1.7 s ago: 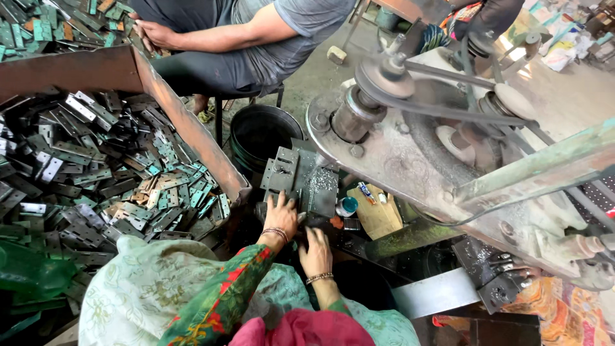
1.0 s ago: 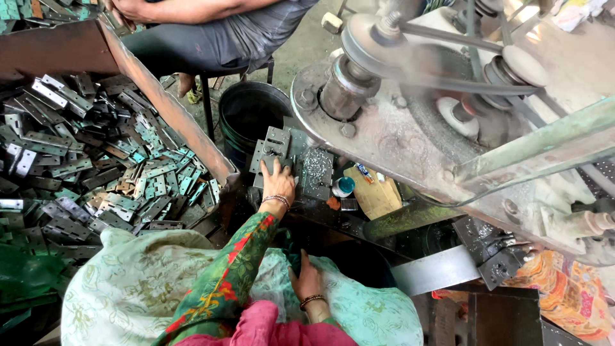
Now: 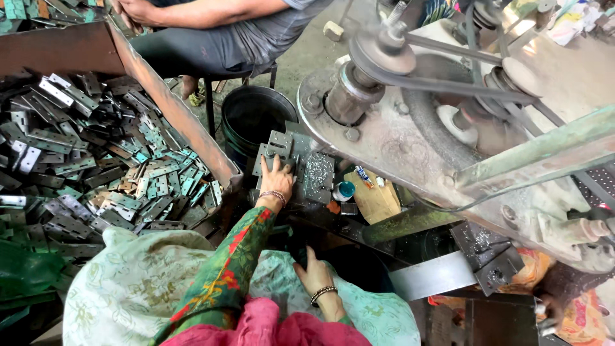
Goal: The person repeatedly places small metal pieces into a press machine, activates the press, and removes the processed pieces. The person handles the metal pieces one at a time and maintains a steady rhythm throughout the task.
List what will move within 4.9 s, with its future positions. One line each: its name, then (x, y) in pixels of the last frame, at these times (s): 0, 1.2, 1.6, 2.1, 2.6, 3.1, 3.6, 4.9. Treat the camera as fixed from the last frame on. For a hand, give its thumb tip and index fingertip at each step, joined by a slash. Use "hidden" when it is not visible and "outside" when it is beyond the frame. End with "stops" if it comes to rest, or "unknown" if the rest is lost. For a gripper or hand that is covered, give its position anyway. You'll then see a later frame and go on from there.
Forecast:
press lever with green wrapped grip: (299, 253) (295, 266) (296, 253) (295, 259) (296, 264) (299, 251) (300, 252) (301, 257)
small steel hinge: (293, 164) (296, 165) (298, 156) (296, 155) (301, 153) (221, 155) hidden hidden
left hand: (288, 181)/(287, 178) (296, 184)/(291, 180) (294, 179)/(293, 173) (295, 175)/(290, 170) (296, 175)/(292, 170) (236, 167)/(225, 150) (186, 190)/(178, 187) (250, 162)/(245, 145)

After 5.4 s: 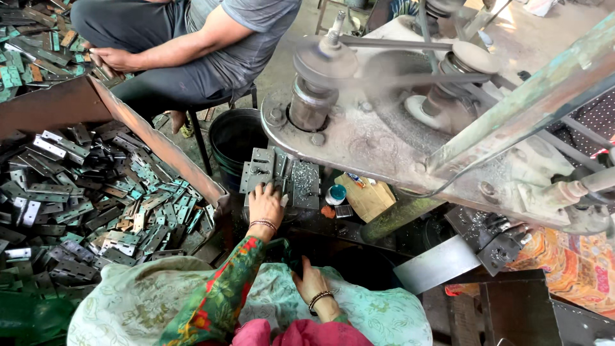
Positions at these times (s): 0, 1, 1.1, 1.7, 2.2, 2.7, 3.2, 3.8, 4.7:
press lever with green wrapped grip: (295, 264) (295, 265) (291, 270) (293, 258) (295, 269) (289, 274) (291, 263) (308, 275) (303, 268)
small steel hinge: (283, 186) (282, 166) (280, 164) (278, 160) (283, 165) (282, 165) (281, 170) (281, 201) (279, 199)
left hand: (278, 202)/(276, 194) (283, 195)/(280, 194) (283, 196)/(280, 195) (281, 189)/(275, 187) (284, 190)/(280, 187) (280, 190)/(278, 185) (277, 193)/(276, 190) (274, 217)/(275, 209) (268, 196)/(265, 188)
right hand: (293, 272)/(305, 254) (291, 274)/(304, 253) (289, 279)/(302, 258) (292, 269)/(305, 251) (293, 276)/(306, 256) (289, 285)/(300, 258) (292, 280)/(303, 255) (329, 264)/(330, 251) (293, 214)/(291, 203)

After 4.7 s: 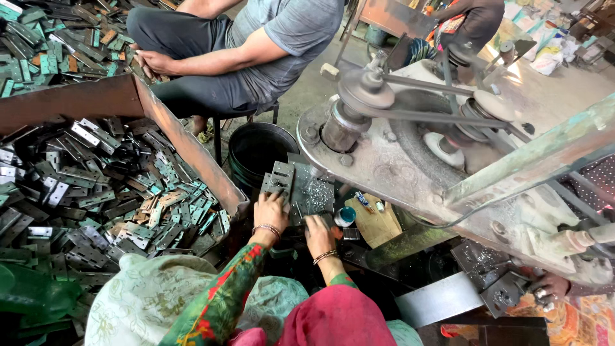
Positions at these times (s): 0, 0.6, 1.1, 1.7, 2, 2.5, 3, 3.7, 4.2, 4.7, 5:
press lever with green wrapped grip: (311, 283) (308, 278) (303, 289) (298, 292) (299, 289) (304, 289) (305, 275) stops
small steel hinge: (297, 211) (300, 198) (302, 192) (299, 186) (299, 185) (306, 178) (228, 174) hidden hidden hidden hidden
left hand: (288, 207)/(285, 199) (301, 210)/(294, 208) (298, 208)/(293, 204) (299, 201)/(294, 198) (296, 200)/(293, 196) (301, 196)/(299, 192) (237, 190)/(231, 172) (202, 223)/(195, 219) (198, 219)/(197, 222) (189, 219)/(187, 222) (201, 218)/(190, 212)
right hand: (309, 228)/(308, 217) (301, 284)/(318, 272) (296, 292)/(310, 277) (295, 298)/(309, 279) (296, 296)/(310, 277) (300, 295)/(313, 275) (305, 291)/(316, 270) (307, 286)/(317, 264) stops

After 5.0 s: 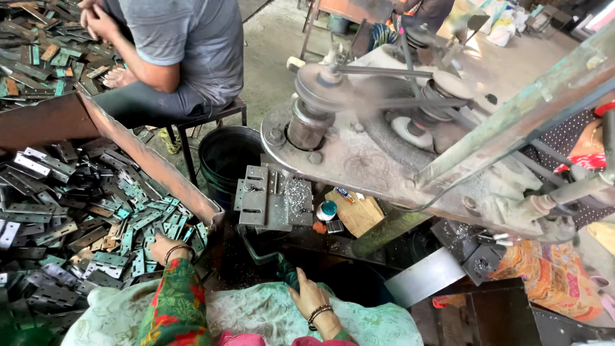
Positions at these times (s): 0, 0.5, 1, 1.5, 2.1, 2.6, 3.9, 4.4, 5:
small steel hinge: (154, 240) (262, 203) (279, 211) (278, 205) (284, 202) (287, 206) (281, 208) (272, 188) (273, 186)
left hand: (172, 238)/(159, 233) (270, 218)/(263, 204) (285, 230)/(282, 218) (287, 235)/(282, 225) (285, 234)/(287, 222) (288, 236)/(290, 225) (284, 234)/(285, 220) (273, 224)/(270, 220) (270, 218)/(269, 214)
right hand: (290, 291)/(301, 267) (294, 291)/(303, 267) (298, 290)/(308, 266) (299, 291)/(306, 266) (301, 286)/(309, 264) (304, 288)/(312, 265) (296, 291)/(307, 267) (290, 293)/(301, 269) (291, 286)/(304, 277)

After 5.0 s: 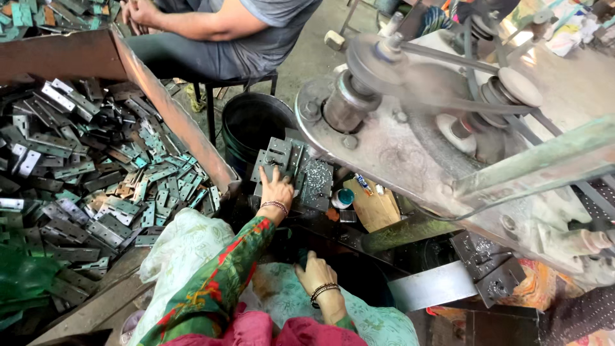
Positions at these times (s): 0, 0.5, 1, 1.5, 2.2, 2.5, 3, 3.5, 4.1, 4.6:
press lever with green wrapped grip: (302, 260) (297, 268) (307, 266) (302, 261) (293, 267) (301, 262) (315, 272) (307, 264) (298, 270) (301, 261)
small steel hinge: (295, 161) (297, 161) (301, 161) (302, 162) (296, 164) (294, 162) (319, 166) (303, 165) (303, 166) (300, 177)
left hand: (286, 194)/(286, 189) (295, 192)/(292, 192) (298, 192)/(294, 190) (301, 192)/(295, 189) (296, 193)/(292, 190) (291, 185)/(288, 181) (317, 185)/(314, 182) (302, 180)/(298, 176) (296, 182)/(294, 178) (293, 211)/(289, 206)
right hand: (295, 265)/(309, 259) (292, 277)/(307, 265) (298, 272)/(312, 261) (296, 272)/(310, 259) (288, 276)/(302, 260) (295, 270)/(309, 254) (305, 281)/(323, 261) (301, 273)/(314, 256) (293, 280)/(308, 259) (297, 273)/(312, 253)

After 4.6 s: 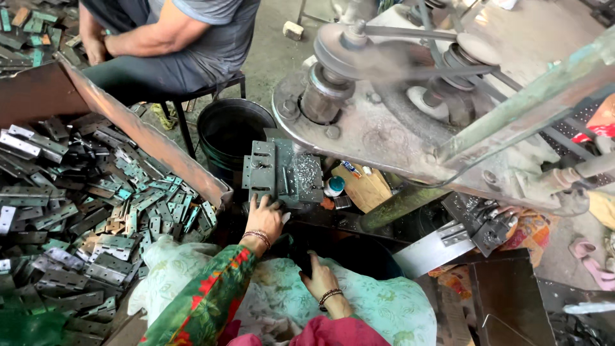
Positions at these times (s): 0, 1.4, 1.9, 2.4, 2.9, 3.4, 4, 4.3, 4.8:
press lever with green wrapped grip: (303, 261) (316, 269) (309, 267) (303, 265) (299, 278) (300, 267) (300, 261) (301, 272) (302, 265)
small steel hinge: (284, 182) (303, 203) (284, 195) (287, 184) (286, 182) (282, 171) (280, 165) (283, 164) (284, 158)
left hand: (285, 216)/(280, 212) (277, 206)/(282, 199) (283, 197)/(277, 189) (288, 200)/(280, 202) (284, 200)/(279, 198) (279, 191)/(277, 188) (280, 195)/(277, 191) (283, 190)/(280, 188) (282, 189)/(278, 181)
right hand: (302, 274)/(312, 252) (308, 212)/(311, 205) (290, 220)/(288, 206) (303, 281)/(312, 253) (295, 287)/(307, 265) (299, 283)/(310, 258) (300, 278)/(310, 253) (299, 285)/(309, 261) (297, 274)/(308, 250)

